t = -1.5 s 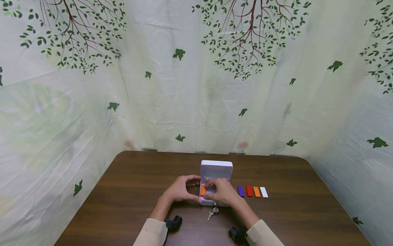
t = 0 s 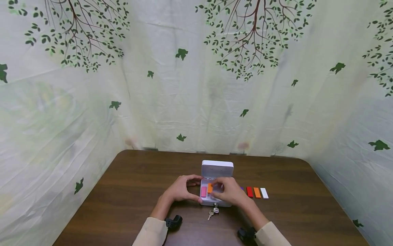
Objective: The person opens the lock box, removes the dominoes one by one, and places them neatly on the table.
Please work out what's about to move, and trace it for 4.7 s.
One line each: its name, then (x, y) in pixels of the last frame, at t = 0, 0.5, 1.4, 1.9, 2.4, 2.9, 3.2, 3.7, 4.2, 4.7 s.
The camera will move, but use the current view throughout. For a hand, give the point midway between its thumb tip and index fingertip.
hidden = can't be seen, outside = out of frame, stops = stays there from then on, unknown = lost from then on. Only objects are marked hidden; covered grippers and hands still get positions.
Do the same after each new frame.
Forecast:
orange domino: (210, 188) (216, 186) (233, 183) (244, 182) (254, 184) (260, 186) (264, 187) (270, 189) (272, 192) (272, 192)
right hand: (205, 190) (211, 189) (228, 186) (239, 185) (248, 187) (255, 188) (259, 189) (264, 191) (266, 194) (267, 194)

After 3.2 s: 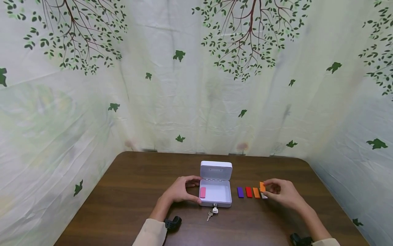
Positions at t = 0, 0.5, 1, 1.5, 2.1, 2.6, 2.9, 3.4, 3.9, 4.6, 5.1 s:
orange domino: (262, 187) (268, 189) (271, 192) stops
right hand: (257, 189) (263, 191) (265, 194) (266, 194) (265, 193) (262, 188) (256, 184) (246, 182) (238, 181) (226, 179) (222, 179)

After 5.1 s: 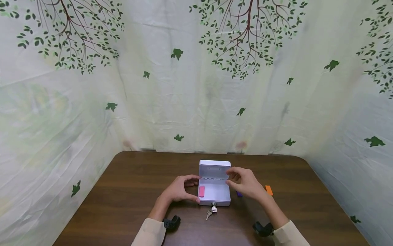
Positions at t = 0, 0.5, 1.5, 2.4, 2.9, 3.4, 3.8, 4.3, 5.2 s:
pink domino: (202, 191) (202, 191) (202, 191) (201, 191) (201, 191) (202, 191) (204, 190) (209, 187) (220, 185)
right hand: (220, 178) (213, 179) (201, 186) (198, 192) (197, 193) (198, 193) (200, 192) (205, 189) (215, 187)

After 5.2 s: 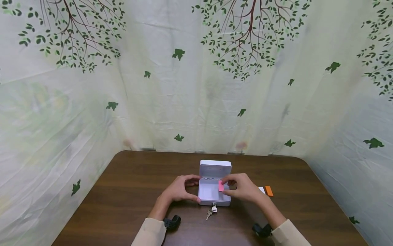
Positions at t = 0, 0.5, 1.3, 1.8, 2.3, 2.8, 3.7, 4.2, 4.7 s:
pink domino: (221, 186) (230, 184) (245, 183) (256, 183) (265, 182) (273, 185) (278, 191) stops
right hand: (216, 188) (225, 187) (240, 186) (250, 186) (260, 184) (267, 187) (272, 192) stops

